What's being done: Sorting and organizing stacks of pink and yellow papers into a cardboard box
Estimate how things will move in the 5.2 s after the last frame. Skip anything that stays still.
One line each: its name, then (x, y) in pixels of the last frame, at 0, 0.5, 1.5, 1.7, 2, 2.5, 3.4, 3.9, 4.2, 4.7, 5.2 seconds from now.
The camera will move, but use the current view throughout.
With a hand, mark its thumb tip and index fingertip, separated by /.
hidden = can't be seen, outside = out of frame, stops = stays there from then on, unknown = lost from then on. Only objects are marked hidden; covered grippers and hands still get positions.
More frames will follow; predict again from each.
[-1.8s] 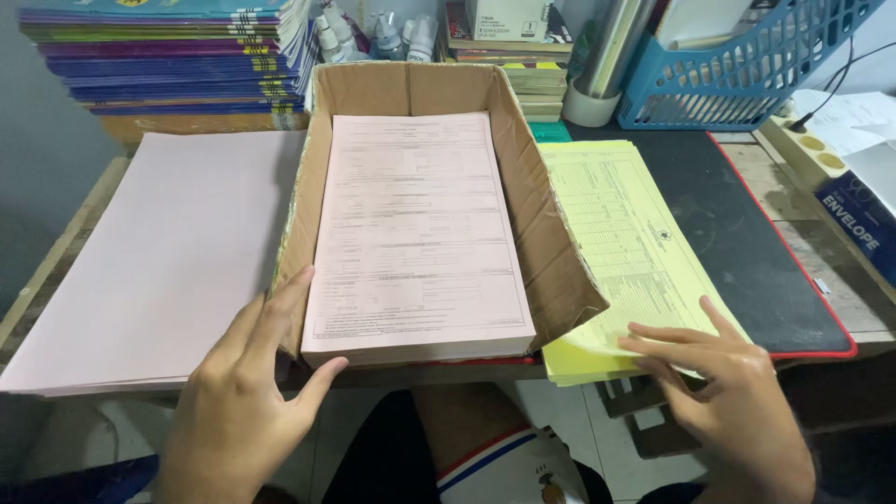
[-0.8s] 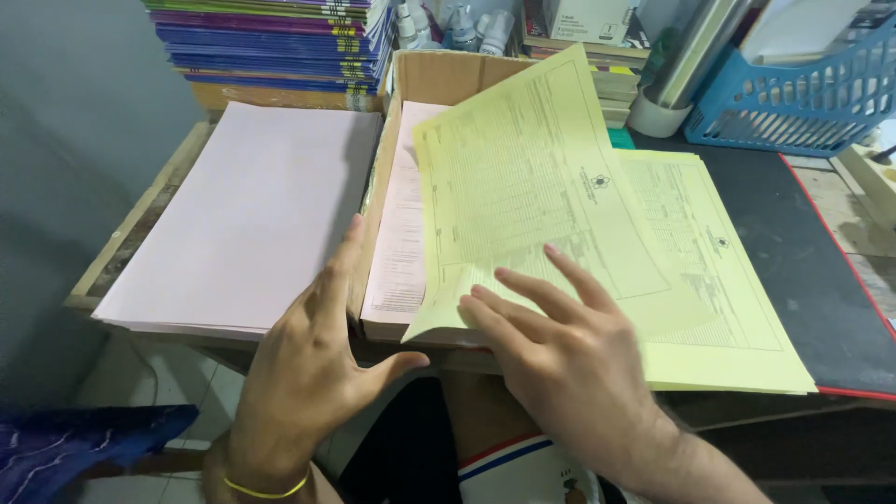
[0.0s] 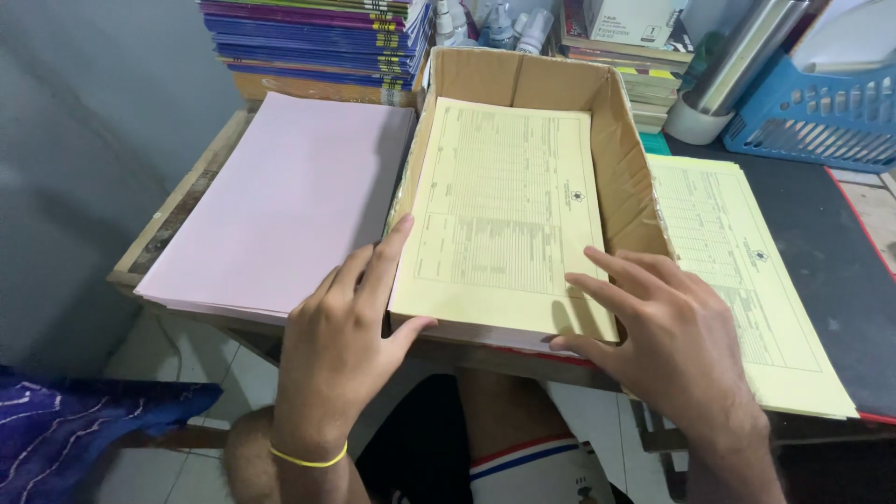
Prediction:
yellow printed form with emblem: (507, 210) (479, 232) (479, 232) (479, 232) (479, 232) (479, 232) hidden hidden hidden hidden hidden
blank pink sheet: (294, 199) (290, 203) (381, 154) (446, 181) (491, 228) (519, 217) (513, 203) stops
yellow printed form with emblem: (735, 266) (735, 266) (735, 266) (735, 266) (735, 266) (735, 266) (735, 266) (744, 266) (736, 268) (788, 269) (667, 260)
left hand: (430, 328)/(404, 217) (341, 294)/(278, 238) (383, 274)/(396, 246) (500, 298)/(517, 283) (553, 329)/(560, 333) (500, 368)/(504, 266) (445, 323)/(416, 209) (443, 328)/(411, 213) (446, 331)/(411, 215) (449, 331)/(413, 213) (457, 338)/(413, 209)
right hand: (559, 333)/(571, 284) (553, 330)/(576, 281) (538, 351)/(578, 224) (556, 350)/(627, 213) (593, 350)/(586, 287) (578, 385)/(599, 320) (635, 383)/(734, 250) (728, 382)/(714, 356) (741, 391)/(721, 372) (864, 289)/(869, 275) (725, 332)/(714, 300)

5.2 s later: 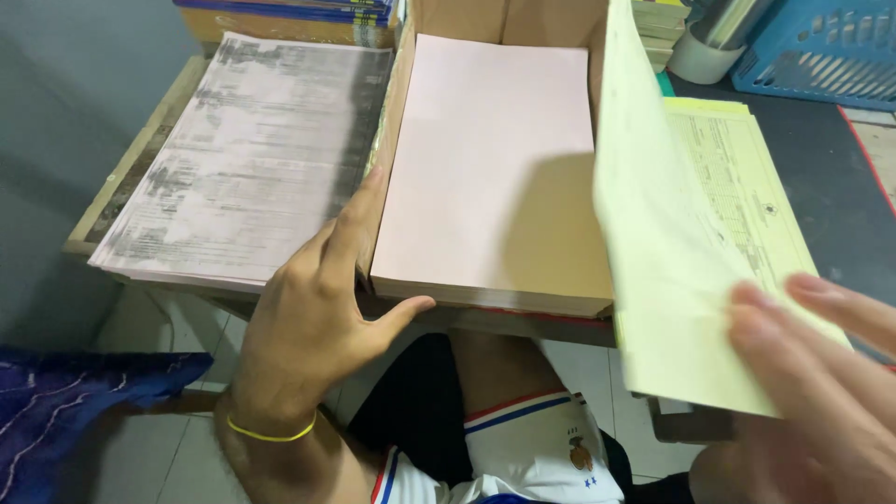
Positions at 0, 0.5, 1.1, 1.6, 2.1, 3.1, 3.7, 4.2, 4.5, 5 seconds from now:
yellow printed form with emblem: (672, 224) (496, 189) (472, 162) (482, 175) (482, 175) hidden hidden hidden hidden hidden
pink form with black smudges: (255, 154) (255, 154) (255, 154) (248, 152) (275, 107) (501, 168) stops
yellow printed form with emblem: (742, 196) (742, 196) (742, 196) (742, 196) (742, 196) (742, 196) (742, 196) (865, 196) (817, 114) (555, 166)
left hand: (436, 312)/(377, 169) (450, 342)/(365, 169) (421, 300)/(355, 169) (294, 252)/(260, 207) (166, 229)/(178, 174) (518, 318)/(500, 207) (420, 289)/(374, 171) (412, 282)/(368, 172) (428, 289)/(376, 165) (459, 337)/(377, 163)
right hand: (736, 307)/(725, 270) (453, 327)/(421, 295) (566, 302)/(581, 215) (573, 274)/(586, 196) (580, 262)/(617, 146) (567, 299)/(587, 205) (664, 385)/(704, 261) outside (762, 277)/(705, 266) (487, 304)/(458, 282)

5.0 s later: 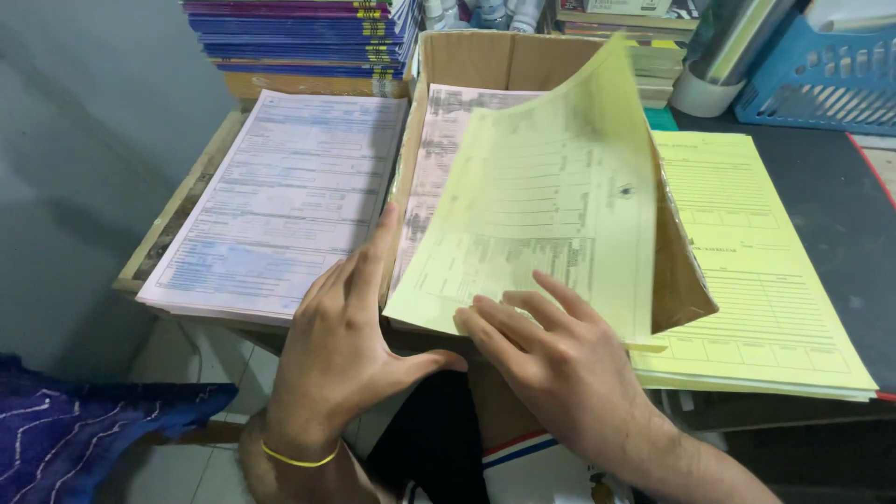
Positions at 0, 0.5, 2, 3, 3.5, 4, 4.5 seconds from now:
yellow printed form with emblem: (546, 210) (492, 223) (489, 219) (489, 219) (489, 219) (489, 219) hidden
pink form with blue print: (291, 199) (291, 199) (323, 166) (518, 227) (504, 210) stops
left hand: (468, 367)/(391, 208) (453, 343)/(390, 210) (211, 270)/(218, 234) (516, 379)/(491, 252) (447, 330)/(393, 214) (443, 321)/(393, 215) (441, 321)/(390, 216)
right hand: (494, 335)/(465, 314) (581, 372)/(591, 251) (595, 312)/(607, 224) (576, 377)/(590, 265) (590, 370)/(687, 212) (717, 387)/(706, 369) (754, 383)/(735, 355)

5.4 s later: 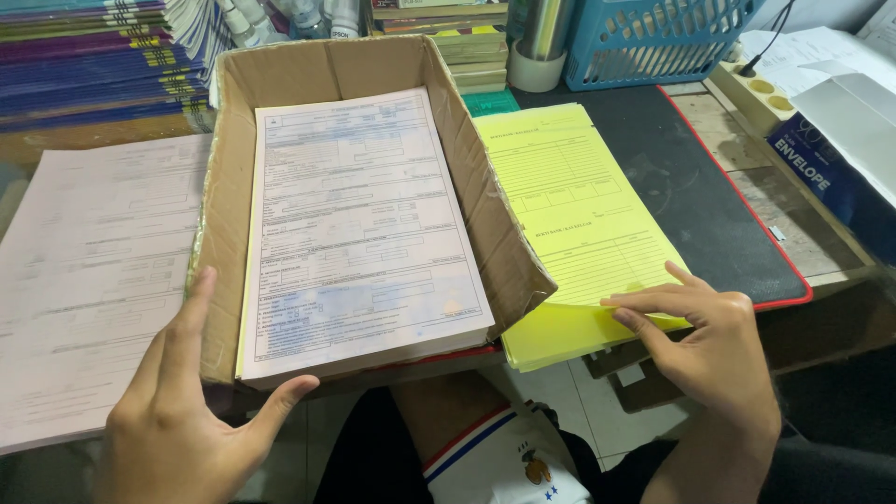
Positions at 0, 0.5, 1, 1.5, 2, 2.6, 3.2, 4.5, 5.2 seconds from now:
yellow two-part voucher form: (581, 217) (615, 189) (339, 241) (330, 269) (342, 251) (336, 236) stops
pink form with faint print: (91, 280) (91, 280) (91, 280) (91, 280) (91, 280) (91, 280) (91, 280) (78, 289) outside
left hand: (312, 378)/(202, 275) (321, 388)/(204, 274) (321, 409)/(153, 279) (309, 407)/(173, 287) (327, 427)/(180, 288) (297, 390)/(148, 283) (293, 388)/(179, 285) (187, 376)/(133, 329) outside
right hand: (616, 313)/(610, 304) (722, 215)/(736, 221) (354, 371)/(337, 380) (400, 418)/(376, 331) (443, 382)/(428, 282) (457, 344)/(524, 215) (432, 358)/(470, 253) (540, 252)/(519, 222) (438, 355)/(482, 252)

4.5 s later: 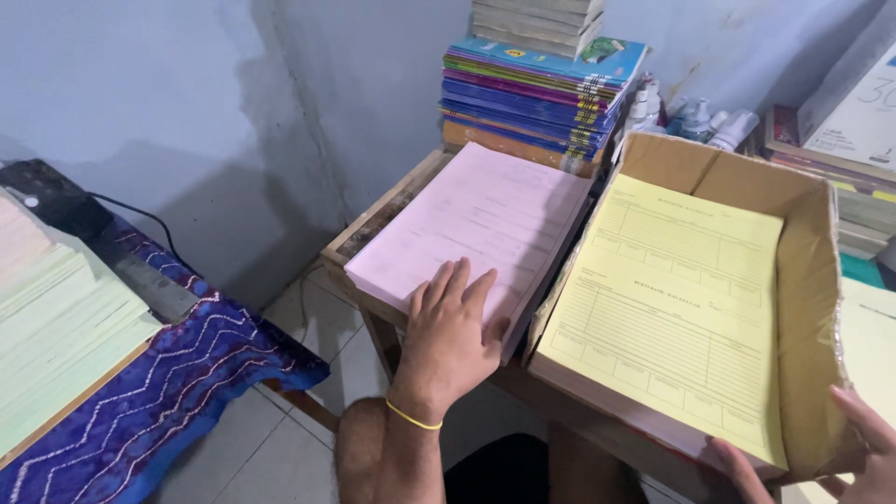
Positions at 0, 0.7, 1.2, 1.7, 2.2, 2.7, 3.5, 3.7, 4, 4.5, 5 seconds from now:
pink form with faint print: (476, 231) (503, 220) (679, 297) (687, 314) (686, 299) stops
yellow sheet with black streak: (871, 350) (871, 350) (871, 350) (871, 350) (871, 350) (871, 350) outside outside outside (885, 362) (730, 331)
left hand: (501, 323)/(492, 273) (444, 266)/(472, 241) (736, 420)/(746, 411) (715, 480)/(765, 415) (572, 391)/(586, 277) (569, 382)/(591, 278) (562, 376)/(580, 283) (563, 377)/(585, 284) (573, 381)/(590, 281) (589, 386)/(587, 270) (626, 429)/(583, 260)
right hand: (840, 441)/(828, 395) (715, 453)/(843, 398) (836, 471)/(838, 398) (736, 487)/(845, 404) (718, 467)/(853, 411) (724, 462)/(847, 405) outside outside outside outside (633, 409)/(621, 374)

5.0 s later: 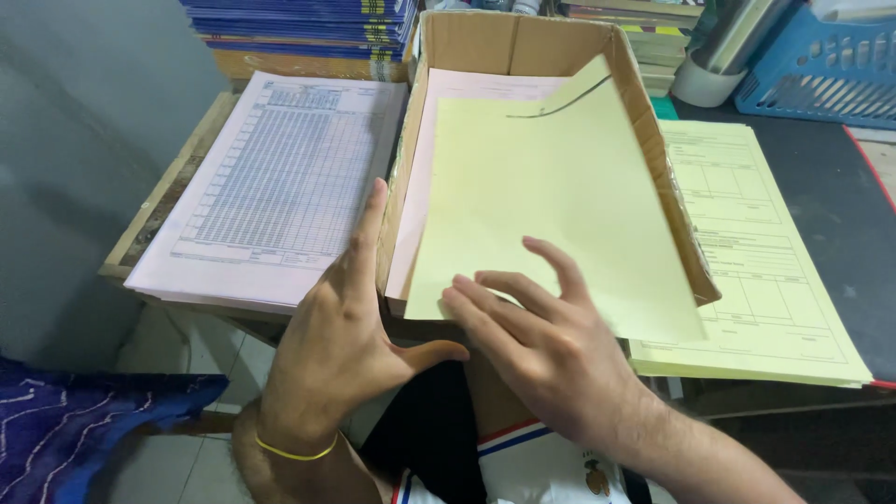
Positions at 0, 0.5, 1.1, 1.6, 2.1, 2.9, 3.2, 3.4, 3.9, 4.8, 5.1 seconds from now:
yellow sheet with black streak: (546, 210) (508, 183) (510, 193) (510, 193) hidden hidden hidden hidden hidden hidden hidden
pink sheet with number table: (284, 182) (284, 182) (280, 178) (279, 187) (433, 174) (511, 189) (515, 184) stops
yellow form with boxes: (749, 245) (749, 245) (749, 245) (749, 245) (749, 245) (749, 245) (749, 245) (749, 245) (755, 246) (817, 263) (846, 163)
left hand: (474, 346)/(372, 186) (455, 319)/(396, 186) (355, 258)/(312, 220) (247, 263)/(254, 215) (511, 273)/(520, 264) (498, 345)/(482, 242) (454, 321)/(395, 193) (452, 316)/(401, 193) (446, 313)/(424, 210) (425, 312)/(401, 217) (447, 309)/(420, 209)
right hand: (470, 327)/(448, 297) (607, 313)/(647, 227) (622, 316)/(637, 235) (656, 357)/(638, 291) (630, 339)/(657, 222) (604, 338)/(650, 244) (605, 319)/(653, 250) (621, 347)/(689, 225) (766, 369)/(740, 328) (895, 300)/outside outside

